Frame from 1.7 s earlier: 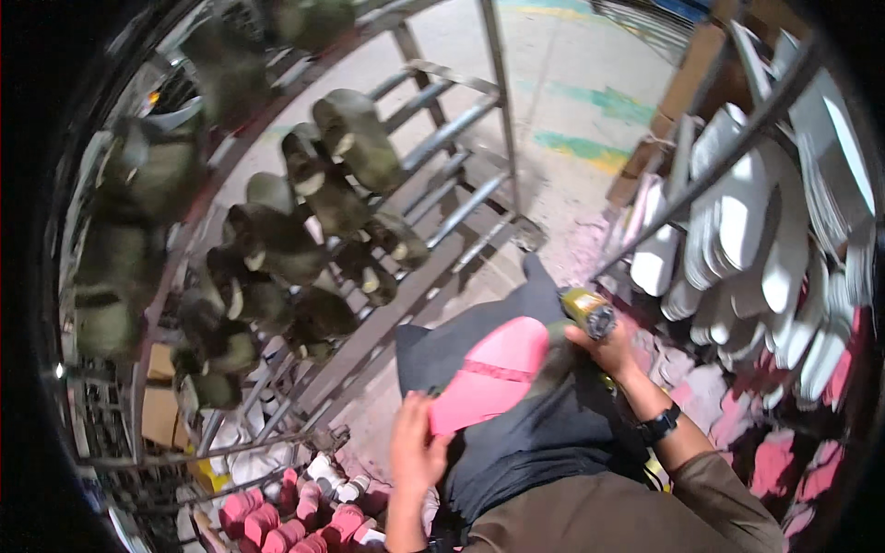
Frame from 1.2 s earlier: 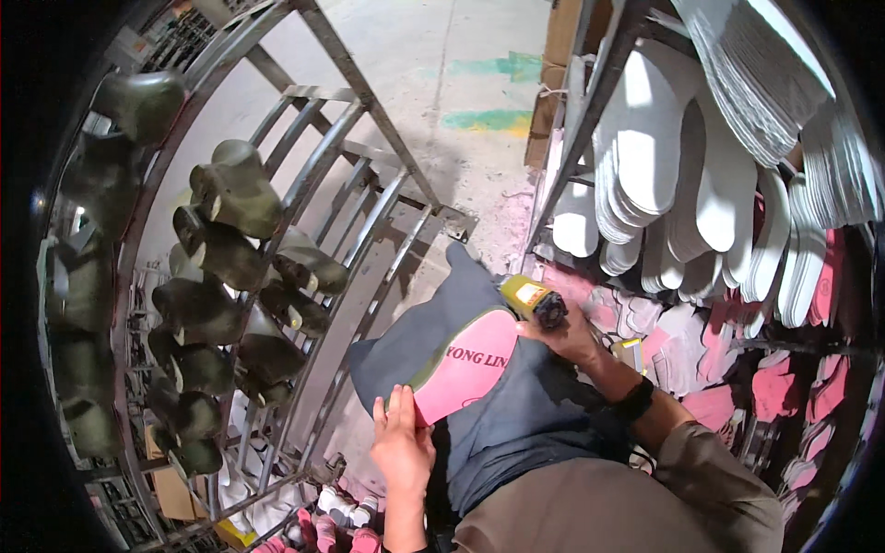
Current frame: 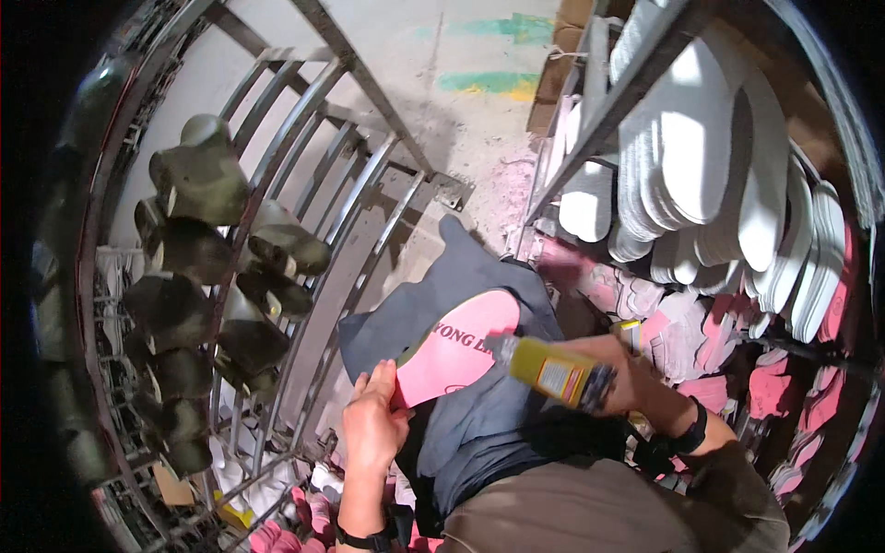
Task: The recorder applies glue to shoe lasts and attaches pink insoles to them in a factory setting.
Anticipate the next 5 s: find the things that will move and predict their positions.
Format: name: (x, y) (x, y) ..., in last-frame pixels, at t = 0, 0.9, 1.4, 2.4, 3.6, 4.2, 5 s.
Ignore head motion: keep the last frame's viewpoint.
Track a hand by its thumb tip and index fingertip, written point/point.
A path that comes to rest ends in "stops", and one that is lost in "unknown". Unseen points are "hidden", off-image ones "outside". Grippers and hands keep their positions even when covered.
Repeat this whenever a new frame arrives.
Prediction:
yellow staple gun: (553, 371) (543, 372) (588, 308) (572, 299) hidden (586, 294) (536, 236)
olive green shoe last: (419, 347) (425, 344) (449, 362) (111, 484) stops
pink insole: (456, 348) (460, 348) (410, 326) hidden hidden hidden hidden
left hand: (405, 414)/(389, 362) (409, 419)/(396, 369) (447, 419)/(419, 370) (118, 494)/(100, 454) unknown
right hand: (559, 395)/(545, 349) (546, 398)/(536, 358) (578, 348)/(603, 299) (567, 331)/(583, 301) (588, 318)/(594, 291) (584, 303)/(579, 293) (529, 258)/(536, 229)

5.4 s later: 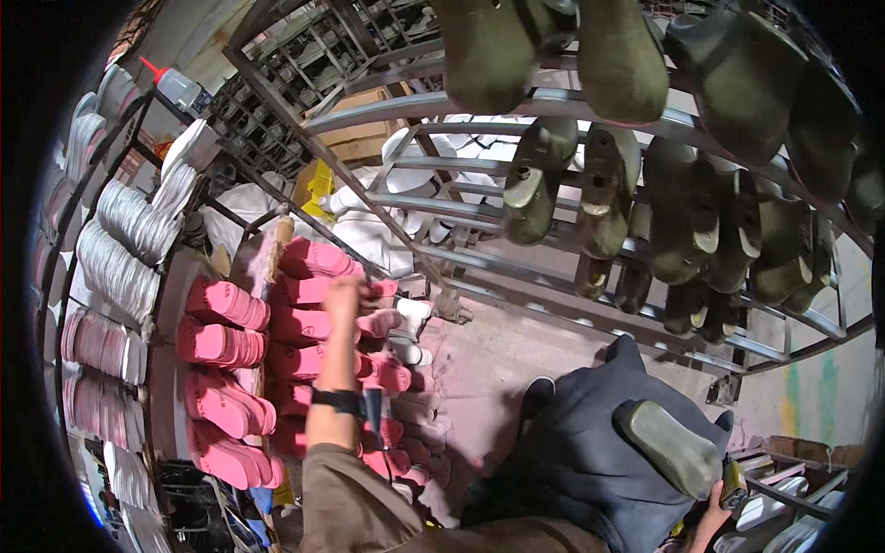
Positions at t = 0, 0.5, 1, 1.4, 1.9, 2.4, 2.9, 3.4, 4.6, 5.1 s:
yellow staple gun: (732, 482) (733, 480) (732, 475) (732, 482) (717, 485) (715, 484) (715, 481) (709, 505) (711, 513) (684, 534)
olive green shoe last: (672, 447) (672, 447) (672, 447) (672, 447) (643, 442) (640, 444) (645, 452) (641, 452) (658, 450) (649, 456)
pink insole: hidden hidden hidden (434, 344) (699, 317) (621, 271) (671, 401) (661, 463) (655, 454) (661, 462)
left hand: (352, 279)/(354, 288) (311, 276)/(298, 293) (294, 280)/(301, 293) (473, 401)/(465, 380) (653, 347)/(660, 302) (645, 291)/(639, 269) (618, 416)/(645, 367) (622, 453)/(660, 426) (619, 447)/(660, 416) (625, 449)/(666, 420)
right hand: (718, 482)/(733, 472) (721, 480)/(730, 474) (721, 476)/(726, 470) (717, 481)/(727, 475) (700, 486)/(708, 483) (699, 484)/(710, 481) (698, 480)/(709, 476) (697, 504)/(704, 497) (698, 516)/(705, 506) (667, 548)/(692, 523)

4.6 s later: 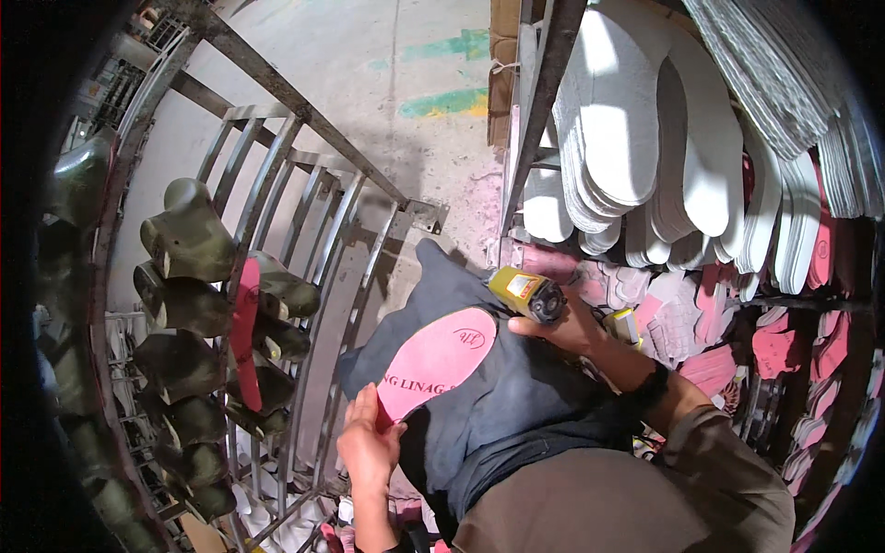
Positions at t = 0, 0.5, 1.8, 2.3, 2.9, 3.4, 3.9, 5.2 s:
yellow staple gun: (526, 293) (517, 377) (558, 304) hidden hidden hidden (567, 299) (483, 279)
olive green shoe last: (431, 362) (442, 365) (278, 242) hidden hidden hidden hidden hidden
olive green shoe last: hidden hidden hidden hidden hidden hidden (293, 390) (443, 355)
pink insole: (437, 364) (445, 362) (196, 244) (80, 188) hidden hidden hidden hidden
left hand: (401, 430)/(371, 388) (403, 425)/(374, 384) (311, 442)/(297, 309) unknown
right hand: (516, 326)/(516, 298) (526, 405)/(504, 362) (560, 330)/(563, 301) (573, 342)/(570, 313) (557, 327)/(552, 312) (563, 341)/(559, 323) (561, 323)/(558, 303) (466, 315)/(483, 279)

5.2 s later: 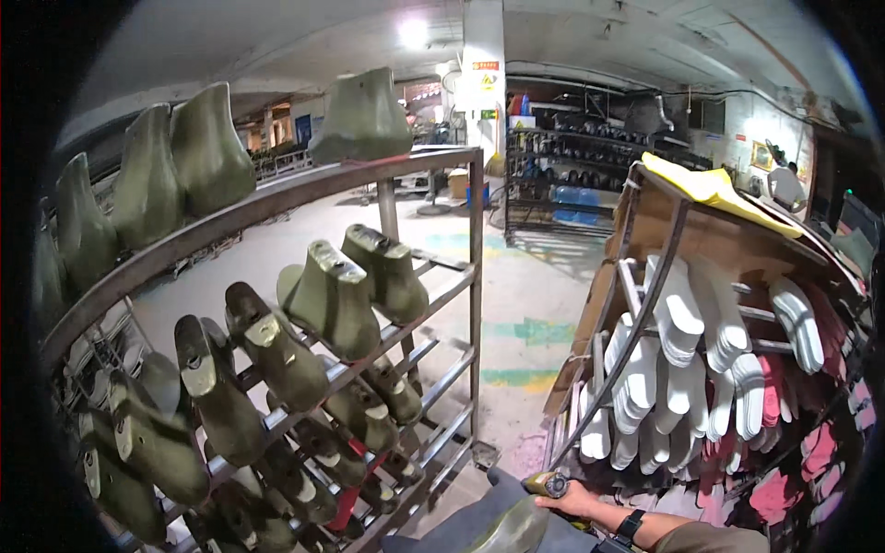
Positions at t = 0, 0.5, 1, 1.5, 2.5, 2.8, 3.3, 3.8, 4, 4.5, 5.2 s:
yellow staple gun: (546, 484) (545, 482) (544, 482) (551, 474) (556, 475) (558, 477) (555, 478) (556, 483) (549, 485) (563, 493) (570, 488)
olive green shoe last: (512, 531) (512, 531) (512, 531) (512, 531) (506, 537) (508, 540) (502, 543) outside (483, 543) (480, 541) (476, 537)
pink insole: hidden hidden hidden hidden outside (316, 534) (285, 449) (384, 540) (517, 544) (512, 540) (506, 539)
right hand: (534, 503)/(542, 488) (534, 499)/(538, 485) (540, 503)/(545, 489) (546, 484)/(544, 470) (549, 490)/(548, 479) (553, 493)/(553, 480) (548, 496)/(548, 484) (548, 501)/(552, 488) (540, 501)/(544, 489) (556, 509)/(555, 498) (565, 504)/(561, 496)

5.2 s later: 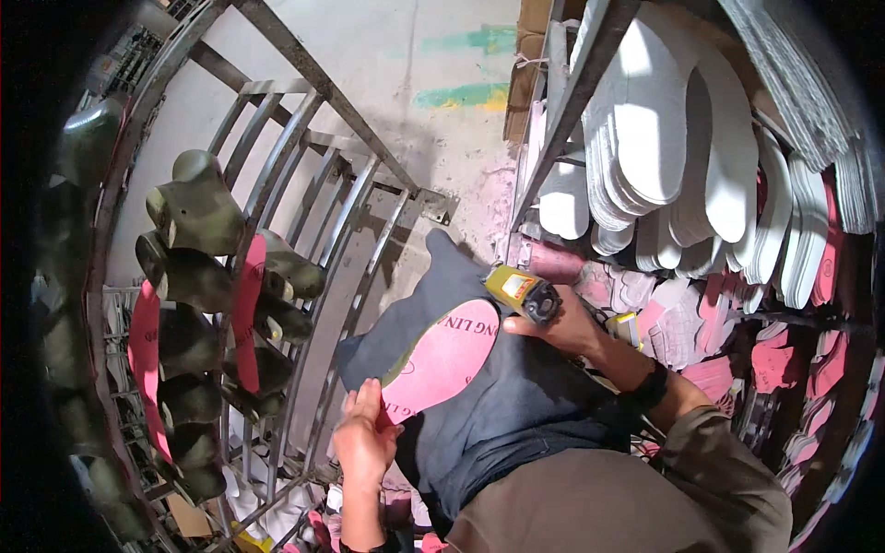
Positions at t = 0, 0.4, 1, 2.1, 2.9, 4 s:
yellow staple gun: (521, 293) (527, 389) (540, 378) (568, 306) (571, 307) (581, 309)
olive green shoe last: (401, 362) (409, 360) (413, 358) (104, 227) hidden hidden
right hand: (508, 326)/(511, 301) (544, 412)/(518, 368) (543, 406)/(524, 361) (567, 325)/(564, 307) (574, 337)/(571, 317) (578, 339)/(576, 311)

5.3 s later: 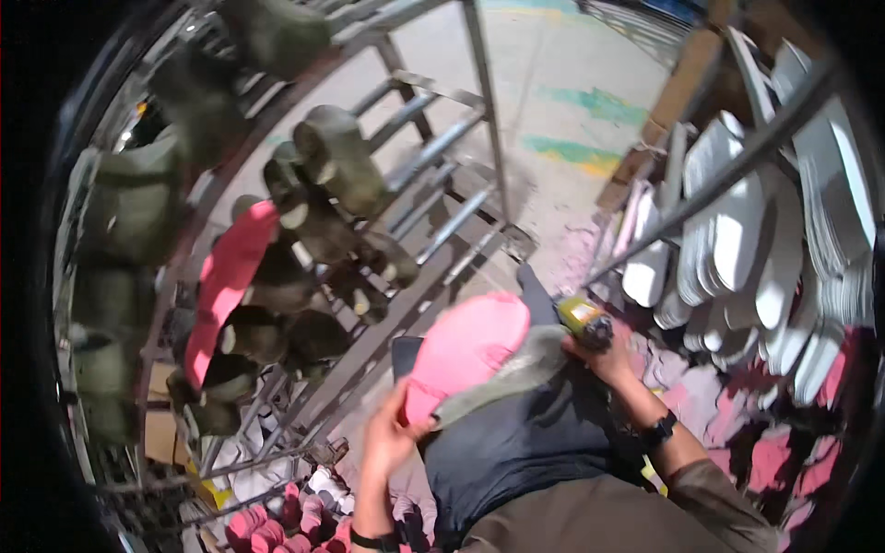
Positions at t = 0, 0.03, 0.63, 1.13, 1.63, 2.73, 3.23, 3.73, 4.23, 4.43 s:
yellow staple gun: (585, 321) (584, 321) (597, 334) (596, 336) (598, 332) (590, 392) (571, 413) (626, 366) stops
olive green shoe last: (519, 371) (527, 382) (499, 354) (500, 345) (504, 343) (496, 349) (489, 362) (530, 376) hidden hidden
pink insole: (466, 353) (491, 355) (546, 369) (549, 362) (549, 357) (537, 355) (532, 366) (500, 356) hidden hidden
left hand: (422, 410)/(396, 366) (437, 419)/(415, 374) (463, 430)/(451, 389) (453, 428)/(443, 379) (455, 422)/(445, 373) (461, 421)/(454, 373) (465, 429)/(460, 386) (509, 431)/(506, 396) unknown
right hand: (566, 342)/(578, 324) (567, 342)/(578, 325) (581, 355)/(584, 341) (578, 356)/(583, 343) (582, 351)/(584, 331) (589, 420)/(583, 380) (571, 435)/(568, 396) (615, 395)/(625, 366) (615, 387)/(630, 357) (618, 391)/(640, 357)

